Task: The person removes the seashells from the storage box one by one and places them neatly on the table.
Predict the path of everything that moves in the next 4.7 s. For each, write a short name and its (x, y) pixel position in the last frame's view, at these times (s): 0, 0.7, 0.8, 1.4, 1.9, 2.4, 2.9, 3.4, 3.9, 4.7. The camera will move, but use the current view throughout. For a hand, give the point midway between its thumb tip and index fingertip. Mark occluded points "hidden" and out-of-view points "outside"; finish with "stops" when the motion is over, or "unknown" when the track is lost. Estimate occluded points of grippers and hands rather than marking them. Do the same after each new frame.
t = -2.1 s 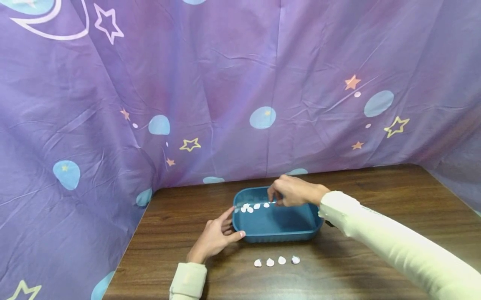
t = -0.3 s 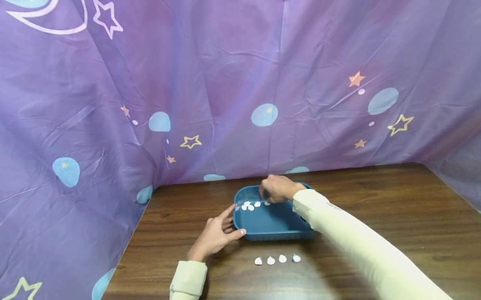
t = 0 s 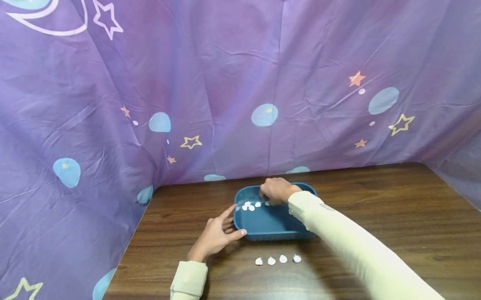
small greenish-white seashell: (268, 203) (269, 205) (269, 205) (270, 208) (269, 208) (268, 207) (268, 211) (272, 214) (276, 219) (285, 231)
right hand: (274, 201) (276, 203) (275, 204) (277, 206) (278, 205) (277, 206) (278, 210) (280, 214) (282, 218) (291, 230)

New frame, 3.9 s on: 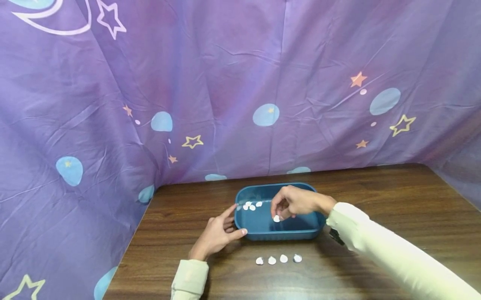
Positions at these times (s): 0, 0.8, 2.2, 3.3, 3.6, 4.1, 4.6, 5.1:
small greenish-white seashell: (277, 218) (286, 231) (314, 259) (313, 259) stops
right hand: (283, 217) (291, 230) (322, 255) (317, 255) stops

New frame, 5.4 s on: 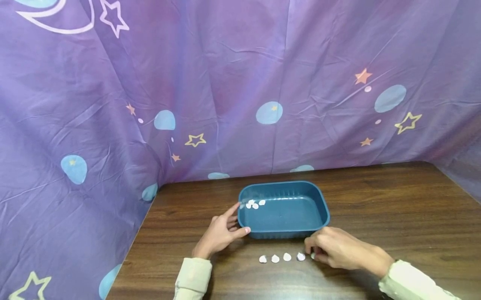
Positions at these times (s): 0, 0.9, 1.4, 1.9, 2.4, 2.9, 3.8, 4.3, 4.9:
right hand: (317, 253) (301, 238) (294, 219) (283, 203) (278, 198) (271, 197) (268, 199) stops

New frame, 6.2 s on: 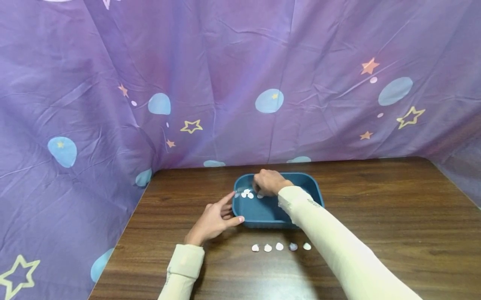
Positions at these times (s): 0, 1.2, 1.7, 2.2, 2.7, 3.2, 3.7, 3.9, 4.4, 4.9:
small white seashell: (260, 196) (259, 196) (264, 204) (274, 216) (283, 227) (295, 240) (309, 251) (312, 254) (313, 259) (314, 259)
right hand: (266, 194) (267, 193) (270, 201) (279, 212) (288, 223) (299, 235) (313, 245) (316, 248) (321, 253) (319, 252)

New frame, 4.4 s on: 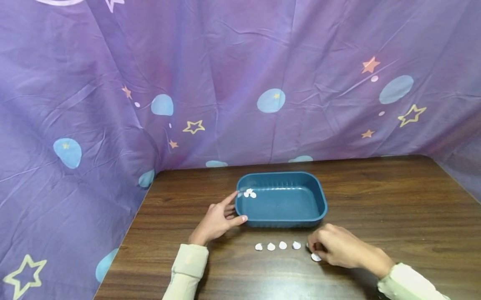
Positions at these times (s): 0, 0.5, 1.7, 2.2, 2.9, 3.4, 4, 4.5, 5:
right hand: (324, 251) (322, 250) (289, 211) (275, 202) (269, 190) (266, 191) (261, 193) stops

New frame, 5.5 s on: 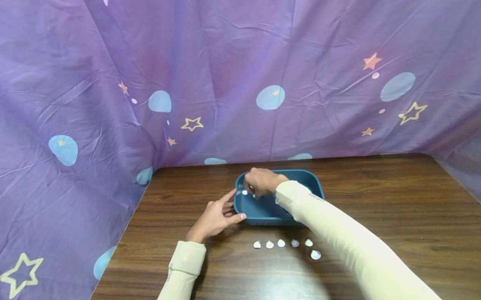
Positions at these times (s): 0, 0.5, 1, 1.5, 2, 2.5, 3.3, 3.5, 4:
small white seashell: (255, 196) (257, 198) (266, 206) (275, 219) (285, 239) (298, 249) (297, 256) stops
right hand: (263, 194) (265, 198) (274, 206) (283, 220) (295, 237) (307, 247) (308, 254) (308, 253) (305, 244)

